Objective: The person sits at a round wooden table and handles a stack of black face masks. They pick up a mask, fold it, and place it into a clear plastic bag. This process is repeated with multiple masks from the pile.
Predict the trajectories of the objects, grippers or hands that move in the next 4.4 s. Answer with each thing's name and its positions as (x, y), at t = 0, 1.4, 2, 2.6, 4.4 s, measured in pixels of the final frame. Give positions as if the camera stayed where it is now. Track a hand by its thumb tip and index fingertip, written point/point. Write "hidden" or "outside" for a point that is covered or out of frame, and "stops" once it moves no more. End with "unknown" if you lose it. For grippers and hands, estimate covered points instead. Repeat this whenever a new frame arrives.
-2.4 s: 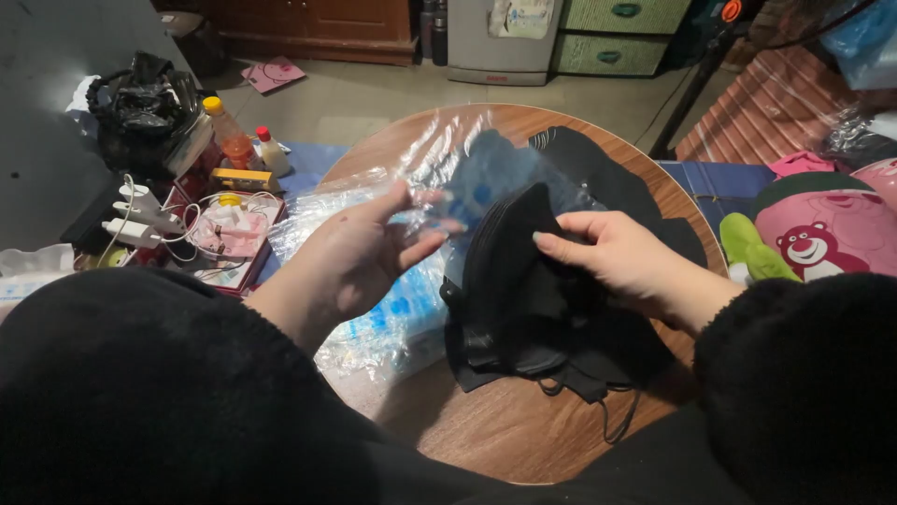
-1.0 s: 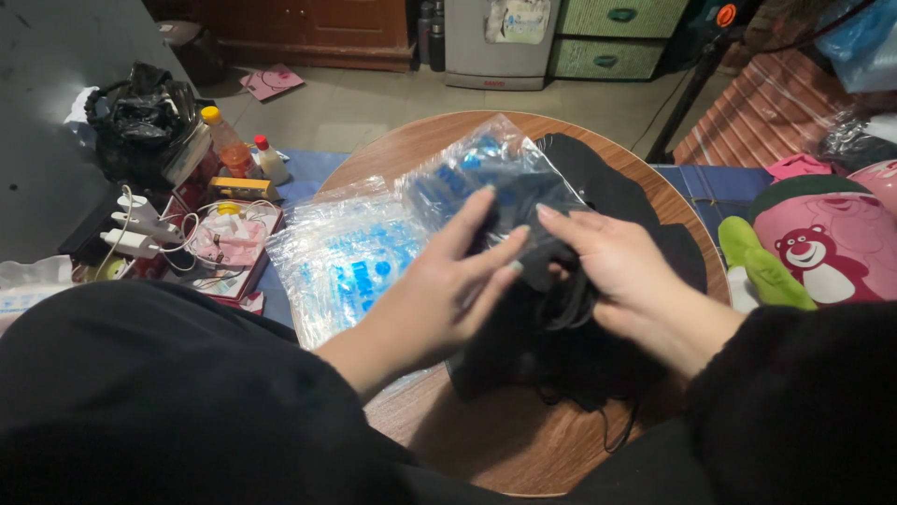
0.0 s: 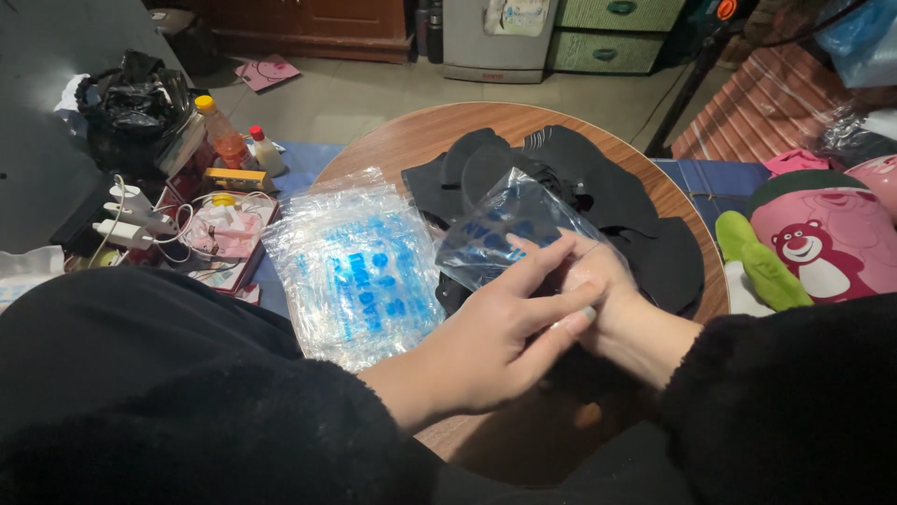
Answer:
clear plastic bag with blue print: (512, 238) (456, 178) (518, 257) (478, 206) hidden
bundle of black face masks: (519, 250) (471, 190) (518, 267) (478, 210) hidden
left hand: (575, 325)/(604, 299) (440, 196)/(448, 214) (517, 270)/(516, 293) (467, 209)/(482, 231) (426, 236)/(457, 248)
right hand: (553, 230)/(509, 239) (554, 182)/(504, 211) (529, 224)/(528, 230) (517, 213)/(527, 235) unknown

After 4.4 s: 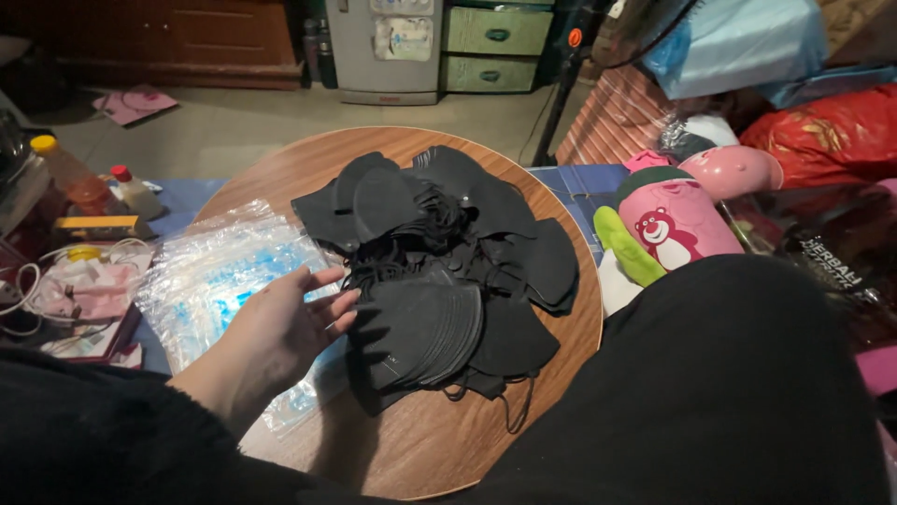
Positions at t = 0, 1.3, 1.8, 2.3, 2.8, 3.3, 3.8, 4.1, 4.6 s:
small stack of black face masks: (392, 205) (392, 205) (392, 205) (392, 205) (392, 205) (406, 234) (425, 278) stops
left hand: (301, 272)/(339, 278) (305, 287)/(342, 299) (312, 283)/(345, 296) (326, 281)/(351, 298) (329, 279)/(350, 293) (325, 277)/(352, 293) (330, 279)/(356, 299) (332, 277)/(357, 298) (333, 225)/(386, 260)

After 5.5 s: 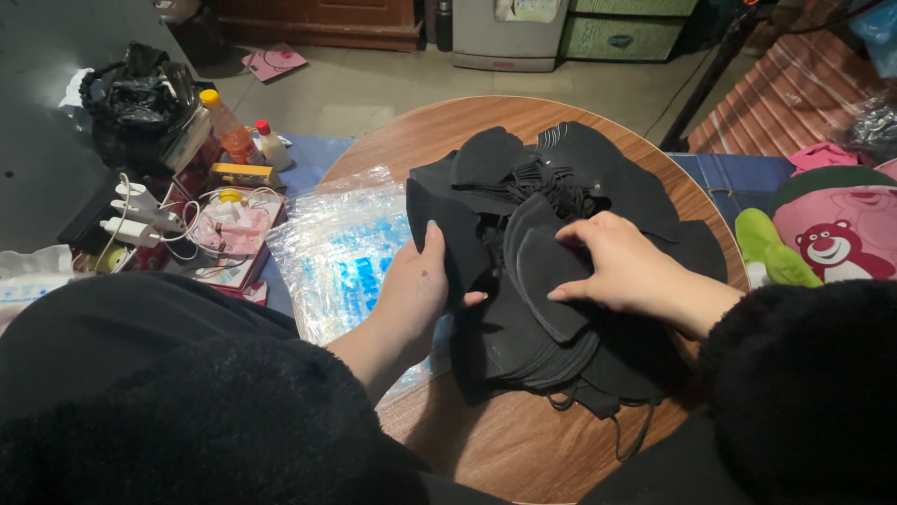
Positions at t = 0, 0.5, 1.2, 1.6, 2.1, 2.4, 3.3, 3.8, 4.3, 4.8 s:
bunch of folded black face masks: (448, 241) (451, 243) (497, 247) (512, 262) (514, 264) (508, 258) (443, 236) (486, 249) (514, 260) (511, 260)
black face mask: (552, 267) (555, 268) (531, 244) (520, 263) (522, 264) hidden hidden hidden hidden hidden
black face mask: hidden hidden hidden hidden hidden hidden (568, 268) (537, 245) (521, 260) hidden
left hand: (440, 205)/(450, 230) (442, 213)/(451, 235) (499, 210)/(527, 250) (519, 233)/(533, 264) (522, 236)/(531, 268) (506, 229)/(518, 265) (433, 204)/(447, 233) (502, 211)/(516, 251) (525, 235)/(527, 271) (521, 247)/(525, 284)
right hand: (557, 297)/(564, 237) (557, 291)/(572, 249) (539, 210)/(537, 184) (527, 219)/(523, 196) (527, 222)/(520, 198) (526, 260)/(538, 239) (568, 228)/(575, 216) (548, 206)/(546, 184) (528, 219)/(527, 199) (516, 229)/(513, 184)

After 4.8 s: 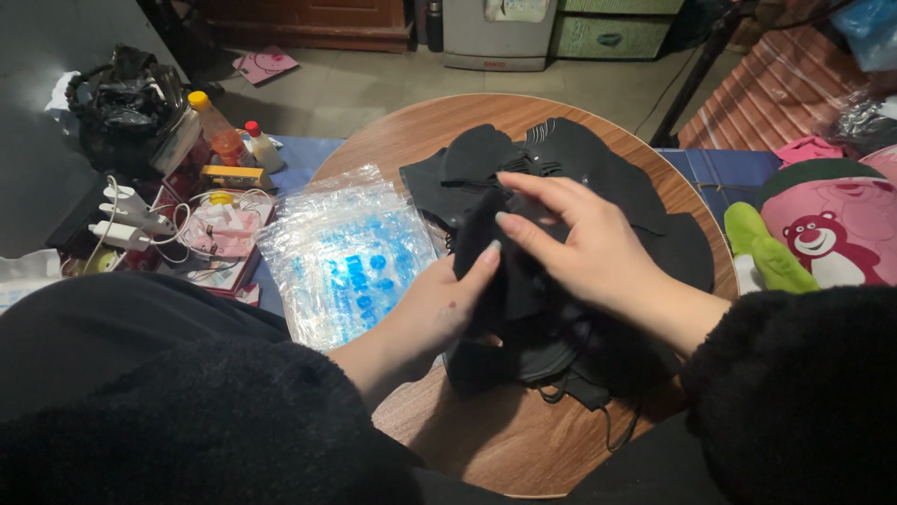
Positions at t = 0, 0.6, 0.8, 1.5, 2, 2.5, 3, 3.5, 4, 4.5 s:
bunch of folded black face masks: (498, 255) (496, 278) (487, 250) (431, 211) (441, 215) (438, 214) (437, 214) (477, 243) (496, 254) (497, 255)
black face mask: hidden hidden hidden (545, 264) (546, 265) (550, 270) (558, 248) (523, 239) (510, 254) (505, 255)
left hand: (507, 242)/(513, 279) (503, 266)/(509, 299) (489, 213)/(498, 265) (432, 213)/(445, 228) (429, 240)/(436, 219) (426, 242)/(431, 218) (434, 234)/(440, 228) (488, 201)/(517, 252) (496, 206)/(515, 253) (510, 208)/(516, 254)
right hand: (502, 225)/(498, 180) (488, 255)/(465, 220) (508, 250)/(498, 193) (537, 294)/(540, 236) (535, 296)/(548, 228) (547, 255)/(552, 241) (566, 199)/(567, 190) (527, 198)/(533, 173) (518, 205)/(516, 183) (510, 213)/(503, 186)

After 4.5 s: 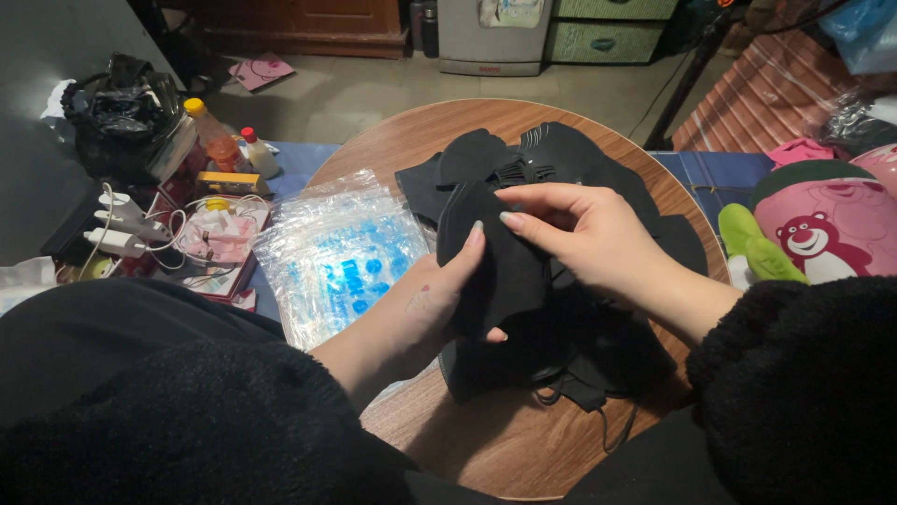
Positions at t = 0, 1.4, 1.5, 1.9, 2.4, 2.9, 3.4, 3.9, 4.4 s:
bunch of folded black face masks: (491, 257) (490, 252) (491, 251) (489, 255) (490, 253) (477, 236) (440, 218) (454, 226) (460, 228)
left hand: (502, 210)/(510, 255) (478, 269)/(483, 262) (475, 274)/(480, 262) (487, 275)/(481, 265) (494, 266)/(484, 265) (453, 207)/(467, 265) (442, 207)/(448, 240) (448, 238)/(443, 229) (452, 243)/(446, 232)
right hand: (503, 215)/(496, 188) (482, 236)/(484, 203) (480, 235)/(484, 205) (484, 237)/(485, 214) (483, 239)/(484, 218) (510, 239)/(502, 222) (525, 299)/(539, 235) (528, 299)/(546, 229) (530, 298)/(545, 227)

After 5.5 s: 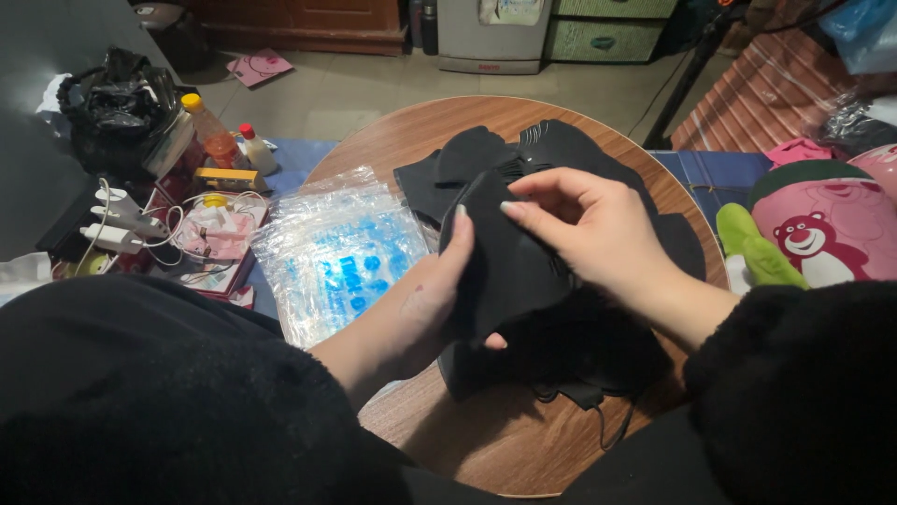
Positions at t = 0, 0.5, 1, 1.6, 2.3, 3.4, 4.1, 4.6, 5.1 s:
bunch of folded black face masks: (491, 255) (495, 260) (490, 269) (487, 252) (489, 253) (420, 229) (424, 232) (459, 236) (486, 254)
black face mask: hidden hidden hidden hidden hidden (539, 260) (540, 258) (504, 233) (493, 254)
left hand: (485, 203)/(520, 267) (508, 217)/(519, 259) (500, 242)/(509, 289) (473, 275)/(475, 257) (478, 278)/(478, 260) (405, 186)/(420, 233) (411, 191)/(425, 237) (468, 192)/(491, 242) (507, 227)/(511, 260)
right hand: (510, 210)/(510, 186) (503, 225)/(504, 201) (476, 256)/(459, 208) (481, 233)/(480, 194) (481, 236)/(476, 209) (536, 281)/(558, 233) (540, 258)/(554, 236) (522, 199)/(522, 178) (501, 224)/(492, 199)

